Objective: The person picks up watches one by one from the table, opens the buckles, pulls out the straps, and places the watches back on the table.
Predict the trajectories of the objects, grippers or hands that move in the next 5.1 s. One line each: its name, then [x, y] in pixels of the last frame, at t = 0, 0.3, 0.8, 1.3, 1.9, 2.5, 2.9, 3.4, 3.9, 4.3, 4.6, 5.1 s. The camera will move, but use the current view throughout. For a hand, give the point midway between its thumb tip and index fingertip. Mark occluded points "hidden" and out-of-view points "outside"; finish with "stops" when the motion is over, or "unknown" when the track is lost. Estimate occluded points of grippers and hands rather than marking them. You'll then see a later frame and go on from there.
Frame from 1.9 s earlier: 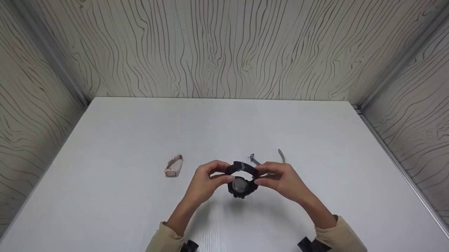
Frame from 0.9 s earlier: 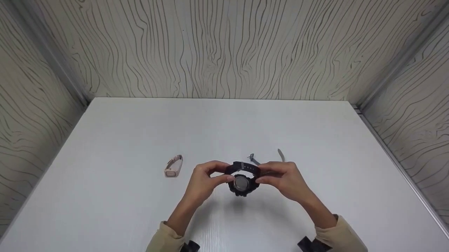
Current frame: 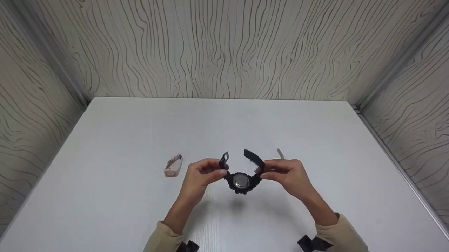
black sports watch: [241, 181] [241, 182] [237, 185] [234, 187] [234, 187] [233, 183] stops
left hand: [231, 175] [231, 174] [230, 174] [227, 174] [227, 174] [221, 171] [222, 171] [222, 171] [216, 168] [206, 167] [197, 165] [174, 164]
right hand: [265, 178] [265, 177] [257, 176] [251, 175] [251, 173] [253, 173] [253, 174] [253, 175] [255, 170] [246, 166] [233, 169] [215, 177]

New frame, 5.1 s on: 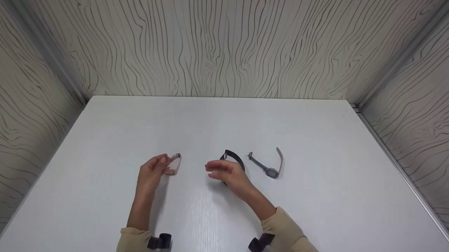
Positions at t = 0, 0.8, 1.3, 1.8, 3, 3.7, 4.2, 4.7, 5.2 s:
pink watch: [173, 166] [173, 166] [173, 166] [173, 166] [171, 166] [171, 168] [172, 166] [176, 164] [183, 160]
left hand: [173, 162] [160, 172] [162, 173] [161, 174] [165, 174] [165, 176] [167, 176] [175, 174] [183, 172]
right hand: [214, 176] [198, 188] [192, 185] [189, 182] [188, 183] [189, 185] [191, 185] [196, 179] [202, 172]

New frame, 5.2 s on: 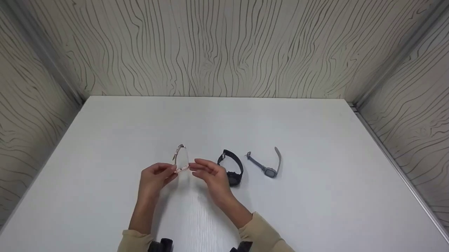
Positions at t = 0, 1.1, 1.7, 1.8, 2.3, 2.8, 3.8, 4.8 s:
pink watch: [181, 161] [214, 165] [228, 167] [230, 168] [237, 171] [239, 171] [240, 172] [241, 176]
left hand: [181, 172] [215, 175] [229, 176] [231, 176] [236, 178] [238, 178] [241, 178] [246, 182]
right hand: [200, 172] [226, 169] [240, 168] [241, 168] [246, 171] [248, 171] [252, 174] [250, 177]

